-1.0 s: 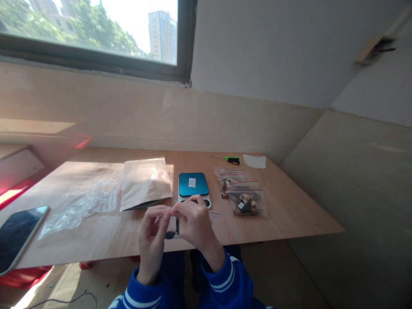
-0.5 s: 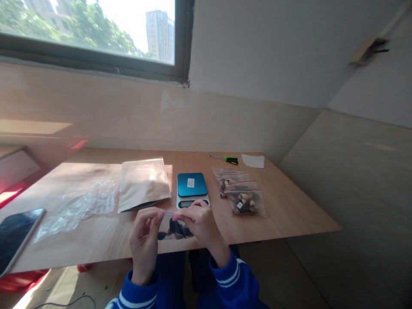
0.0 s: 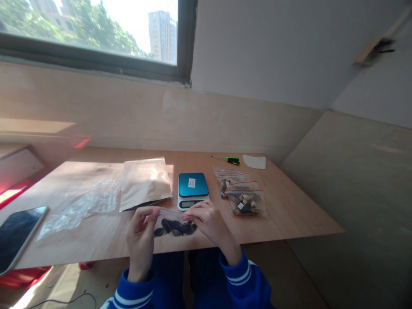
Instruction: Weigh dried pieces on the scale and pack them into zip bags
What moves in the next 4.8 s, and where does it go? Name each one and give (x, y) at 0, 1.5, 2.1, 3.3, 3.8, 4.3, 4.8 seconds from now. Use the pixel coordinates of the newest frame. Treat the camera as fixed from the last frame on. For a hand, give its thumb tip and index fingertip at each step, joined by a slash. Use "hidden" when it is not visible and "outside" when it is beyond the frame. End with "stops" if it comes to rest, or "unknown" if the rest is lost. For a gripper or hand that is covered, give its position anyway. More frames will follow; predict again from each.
zip bag of dark dried pieces: (174, 224) (190, 222) (218, 227) (252, 198) (248, 201) stops
left hand: (159, 211)/(158, 213) (171, 209)/(171, 211) (194, 214)/(194, 218) (139, 202)/(143, 193) (139, 184)/(141, 177) (152, 201)/(155, 194) (147, 193)/(148, 187)
right hand: (184, 215)/(182, 218) (203, 211)/(201, 214) (238, 212)/(236, 217) (231, 195)/(242, 189) (155, 211)/(156, 214) unknown

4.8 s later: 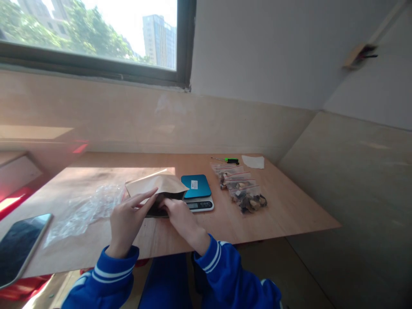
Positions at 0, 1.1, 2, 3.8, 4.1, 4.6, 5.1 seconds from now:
kraft paper pouch: (156, 191) (157, 185) (156, 188) (157, 191) (157, 188) (157, 182) (153, 179)
handful of orange-brown dried pieces: hidden hidden hidden hidden (160, 202) (192, 182) (188, 181)
left hand: (153, 196)/(153, 190) (148, 184)/(146, 180) (151, 195)/(149, 188) (157, 201)/(156, 194) (152, 195)/(150, 189) (150, 181)/(146, 179) (142, 182)/(137, 180)

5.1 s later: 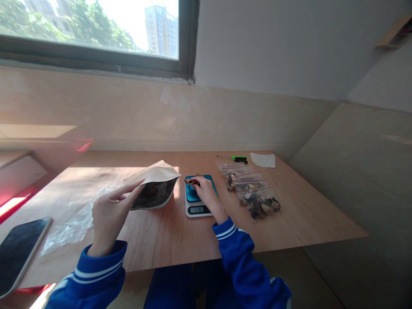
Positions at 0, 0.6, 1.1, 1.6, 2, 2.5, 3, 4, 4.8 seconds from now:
kraft paper pouch: (154, 183) (152, 184) (158, 193) (158, 198) (153, 193) (153, 185) stops
clear zip bag: (67, 227) (67, 227) (67, 227) (67, 227) (67, 227) (67, 227) (98, 225) (173, 218) (174, 209)
tan dried piece: hidden hidden hidden hidden (204, 198) (212, 195) stops
left hand: (142, 186)/(137, 183) (138, 191)/(134, 186) (148, 207)/(146, 198) (148, 212)/(149, 204) (138, 203)/(137, 194) (144, 209)/(146, 200) unknown
right hand: (192, 184)/(187, 182) (209, 203)/(194, 193) (148, 212)/(142, 209) (152, 212)/(143, 206) (201, 204)/(197, 194) (225, 212)/(218, 209) (229, 236)/(220, 233) (204, 216)/(200, 213) (215, 196)/(212, 195)

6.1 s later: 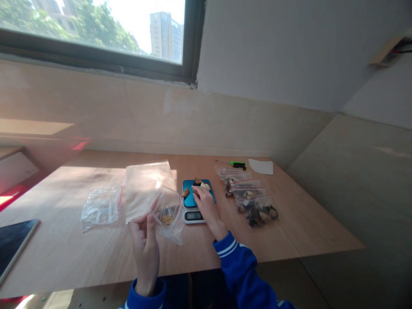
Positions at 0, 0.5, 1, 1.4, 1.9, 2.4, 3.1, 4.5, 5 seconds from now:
clear zip bag: (168, 216) (172, 213) (171, 217) (172, 218) (171, 219) (170, 219) (171, 221) (195, 259) (189, 256)
brown and dark dried pieces: (198, 182) (198, 182) (198, 182) (198, 182) (198, 182) (198, 182) (178, 191) hidden hidden
pale round dried piece: (205, 186) (205, 186) (205, 186) (205, 186) (205, 185) (176, 210) (178, 211) (179, 239) (190, 235)
handful of orange-brown dried pieces: (189, 194) (171, 207) (172, 214) (173, 216) (172, 216) (169, 217) (169, 218) hidden hidden
left hand: (152, 216)/(151, 219) (158, 218)/(157, 217) (155, 217)/(153, 220) (156, 217)/(154, 220) (156, 218)/(155, 220) (153, 219)/(151, 220) (152, 220)/(151, 220) (164, 228)/(168, 237) (159, 233)/(164, 231)
right hand: (195, 193)/(189, 188) (185, 187)/(179, 178) (182, 198)/(178, 194) (186, 184)/(183, 179) (201, 187)/(201, 178) (197, 178)/(192, 172) (179, 196)/(177, 178) (227, 238)/(222, 242) (215, 230)/(203, 219)

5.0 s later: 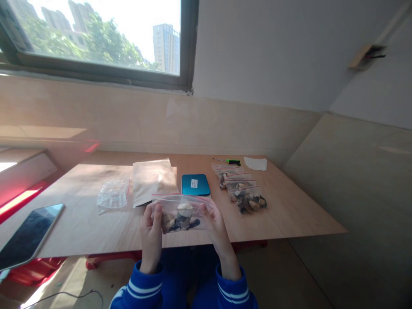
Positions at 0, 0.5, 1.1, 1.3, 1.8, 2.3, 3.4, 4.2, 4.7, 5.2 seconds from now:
clear zip bag: (182, 215) (182, 221) (181, 218) (183, 215) (185, 213) (189, 216) (189, 222) (184, 223) (177, 225) (178, 226)
pale round dried piece: (185, 210) (181, 218) (183, 216) (186, 212) (188, 212) (191, 214) hidden hidden hidden hidden
left hand: (160, 206)/(165, 208) (160, 203)/(163, 212) (158, 203)/(160, 206) (162, 203)/(164, 205) (162, 205)/(162, 207) (168, 213)/(170, 209) (180, 212)/(180, 209) (181, 217)/(182, 213) (171, 212)/(170, 211) (177, 214)/(179, 216)
right hand: (203, 203)/(196, 199) (206, 203)/(194, 210) (203, 204)/(202, 207) (206, 199)/(203, 203) (215, 198)/(205, 204) (214, 202)/(214, 194) (184, 214)/(184, 210) (192, 209)/(187, 216) (181, 213)/(178, 217) (181, 213)/(177, 213)

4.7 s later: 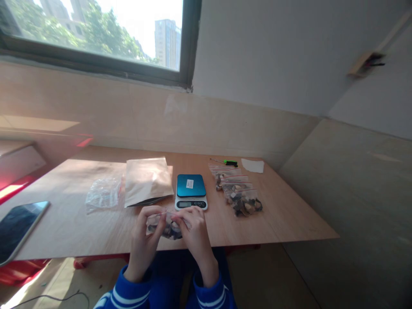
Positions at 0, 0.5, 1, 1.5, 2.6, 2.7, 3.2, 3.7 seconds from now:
left hand: (164, 214)/(163, 213) (170, 217)/(171, 218) (166, 216)/(166, 218) (165, 214)/(164, 212) (170, 215)/(168, 218) (168, 216)/(167, 218) (155, 212)/(162, 219) (145, 209)/(165, 215)
right hand: (174, 215)/(171, 219) (174, 215)/(170, 215) (178, 216)/(169, 219) (184, 214)/(181, 217) (186, 212)/(184, 214) (190, 211)/(185, 217) (188, 215)/(187, 214) (198, 210)/(194, 213)

